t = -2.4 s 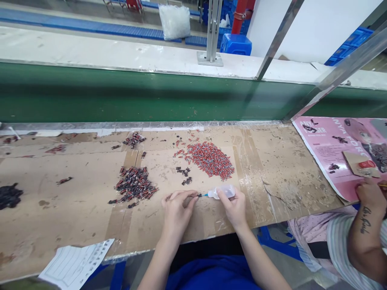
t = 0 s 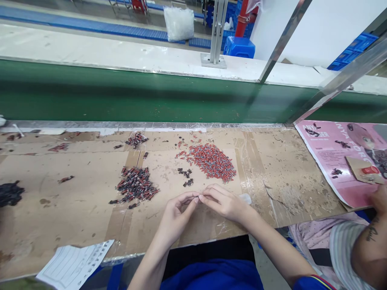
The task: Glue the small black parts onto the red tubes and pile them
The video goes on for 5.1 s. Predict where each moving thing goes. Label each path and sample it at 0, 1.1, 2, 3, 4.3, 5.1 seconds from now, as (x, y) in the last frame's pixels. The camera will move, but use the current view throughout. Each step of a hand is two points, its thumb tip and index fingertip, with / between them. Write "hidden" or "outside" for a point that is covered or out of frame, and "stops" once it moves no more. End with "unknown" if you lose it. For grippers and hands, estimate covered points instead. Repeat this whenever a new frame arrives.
clear glue bottle with blue nozzle: (243, 199) (239, 205) (253, 191) (222, 194) (237, 195) (243, 205)
left hand: (202, 199)/(202, 198) (169, 194)/(172, 189) (190, 195)/(197, 197) (195, 197)/(199, 192) (196, 197)/(201, 196) (197, 199)/(200, 197)
right hand: (204, 199)/(197, 200) (235, 213)/(229, 195) (248, 190)/(246, 190) (218, 190)/(218, 195) (232, 193)/(237, 188) (229, 184)/(224, 182)

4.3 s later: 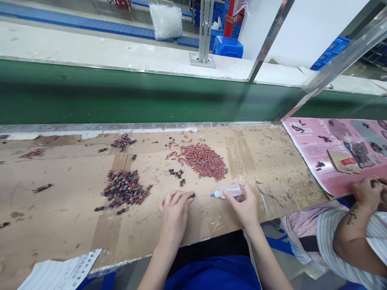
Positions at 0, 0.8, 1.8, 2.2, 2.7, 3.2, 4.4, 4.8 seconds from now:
clear glue bottle with blue nozzle: (229, 192) (234, 200) (234, 200) (234, 200) (231, 199) (233, 195) (213, 193) (212, 194)
small black part: (193, 196) (193, 195) (195, 195) (194, 201) (142, 191) hidden hidden hidden
small red tube: hidden (219, 177) (197, 195) (197, 200) (144, 191) hidden hidden hidden
small black part: hidden hidden hidden hidden hidden (184, 182) (191, 199) (191, 199)
left hand: (189, 197)/(194, 195) (190, 199)/(193, 196) (194, 201)/(196, 198) (196, 204)/(196, 200) (141, 198)/(143, 189) (182, 184)/(184, 184) (188, 200)/(190, 194) (187, 198)/(190, 198)
right hand: (225, 190)/(229, 185) (221, 182)/(216, 179) (195, 198)/(196, 195) (197, 204)/(199, 198) (228, 207)/(223, 190) (227, 201)/(230, 187) (210, 189)/(212, 194) (209, 190)/(212, 196)

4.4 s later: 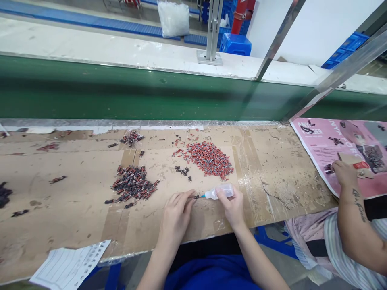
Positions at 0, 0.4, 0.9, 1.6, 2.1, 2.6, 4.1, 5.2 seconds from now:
clear glue bottle with blue nozzle: (219, 192) (218, 193) (218, 193) (229, 187) (231, 188) (231, 188) (231, 188) (234, 189)
small black part: (196, 197) (196, 197) (197, 196) (184, 202) (152, 212) (172, 201) (195, 204) hidden
small red tube: hidden hidden hidden hidden hidden (185, 194) (198, 202) hidden
left hand: (193, 198)/(195, 192) (193, 196)/(195, 196) (192, 196)/(195, 196) (178, 204)/(184, 200) (147, 217)/(152, 213) (170, 207)/(173, 202) (189, 205)/(191, 203) (197, 192)/(200, 189)
right hand: (216, 188)/(217, 193) (215, 189)/(217, 195) (215, 189)/(218, 196) (227, 188)/(237, 178) (169, 205)/(167, 206) (187, 194)/(183, 196) (201, 204)/(202, 196) (233, 185)/(231, 190)

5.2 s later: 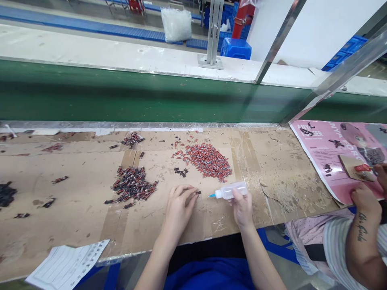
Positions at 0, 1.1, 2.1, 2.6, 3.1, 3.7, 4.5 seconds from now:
clear glue bottle with blue nozzle: (231, 191) (221, 189) (230, 195) (225, 199) stops
small red tube: hidden hidden hidden (223, 182) (211, 190) (205, 194) (195, 196)
left hand: (195, 193)/(198, 190) (195, 194)/(196, 191) (190, 194)/(196, 192) (190, 196)/(194, 194) (200, 198)/(201, 195) (203, 199)/(205, 197) (189, 200)/(190, 198)
right hand: (231, 187)/(229, 191) (219, 185)/(220, 190) (231, 191)/(237, 186) (225, 183)/(221, 184) (211, 192)/(207, 190) (203, 198)/(202, 194) (206, 207)/(204, 192)

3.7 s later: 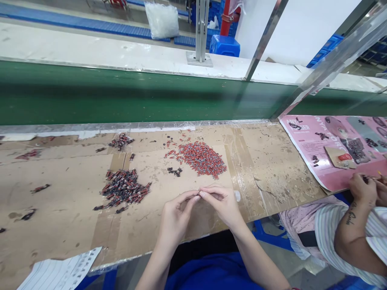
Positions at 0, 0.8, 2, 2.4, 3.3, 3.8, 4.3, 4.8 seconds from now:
clear glue bottle with blue nozzle: (233, 196) (233, 196) (240, 193) (235, 191) (221, 187) (221, 188) (226, 188) (231, 184)
small black part: (198, 193) (189, 195) hidden hidden hidden hidden hidden hidden
small red tube: (200, 191) (190, 194) hidden hidden hidden hidden hidden hidden
small black part: hidden hidden (193, 199) (198, 195) (199, 192) stops
left hand: (199, 196)/(201, 194) (184, 198)/(185, 196) (190, 202)/(191, 200) (196, 199)/(196, 194) (197, 192)/(195, 189) stops
right hand: (199, 195)/(197, 191) (201, 203)/(199, 189) (235, 184)/(222, 190) (224, 188)/(221, 193) (216, 185)/(215, 190) (217, 185)/(216, 188) (222, 187)/(227, 181) (196, 175)/(199, 178)

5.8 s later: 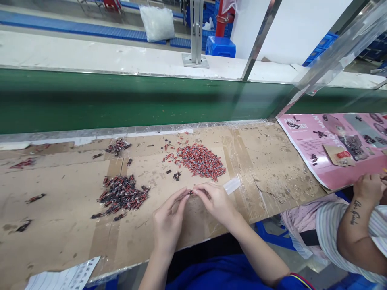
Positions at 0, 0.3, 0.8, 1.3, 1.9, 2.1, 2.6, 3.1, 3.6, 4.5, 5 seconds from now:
clear glue bottle with blue nozzle: (230, 186) (230, 186) (230, 186) (230, 186) (230, 186) (230, 186) (229, 188) (234, 186) (219, 190) stops
small black part: hidden hidden hidden hidden hidden hidden hidden (189, 189) (196, 195) stops
left hand: (188, 197)/(187, 190) (190, 197)/(187, 191) (192, 200)/(185, 190) (193, 201)/(185, 194) (194, 202)/(188, 193) (191, 201)/(185, 194) (154, 176)/(158, 176) (185, 188)/(188, 189) (191, 196)/(187, 179) stops
right hand: (194, 190)/(189, 192) (193, 193)/(188, 196) (192, 194)/(188, 198) (191, 197)/(190, 197) (197, 198)/(192, 195) (194, 198)/(186, 196) (234, 191)/(228, 183) (237, 185)/(231, 182) (215, 190)/(214, 189) stops

